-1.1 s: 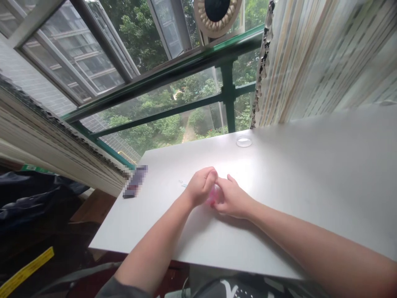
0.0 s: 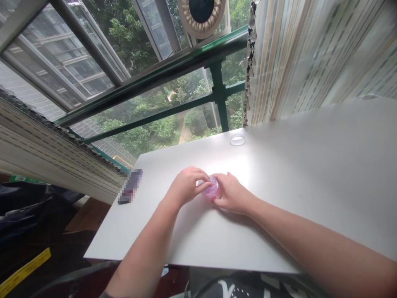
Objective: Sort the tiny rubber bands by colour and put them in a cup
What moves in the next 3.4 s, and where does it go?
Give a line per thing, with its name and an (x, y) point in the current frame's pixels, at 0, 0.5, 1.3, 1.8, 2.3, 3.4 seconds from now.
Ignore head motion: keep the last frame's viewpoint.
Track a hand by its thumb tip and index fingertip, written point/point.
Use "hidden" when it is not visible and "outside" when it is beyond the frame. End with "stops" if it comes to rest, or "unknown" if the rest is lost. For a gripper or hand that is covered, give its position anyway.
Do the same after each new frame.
light blue rubber band: (176, 186) (176, 186) (176, 186) (184, 189) (180, 186) (184, 178)
thin rubber band loop: hidden (195, 223) (195, 223) (195, 223) (195, 217) (209, 180)
pale rubber band: hidden (226, 189) (216, 176) (209, 187) hidden hidden
left hand: (210, 183)/(210, 185) (188, 207)/(182, 182) (184, 191)/(184, 182) (188, 188)/(191, 189) (187, 183)/(190, 184) (198, 171)/(205, 170)
right hand: (213, 199)/(208, 183) (231, 190)/(225, 182) (219, 178)/(217, 180) (212, 198)/(209, 193) (199, 213)/(203, 213) (213, 181)/(211, 184)

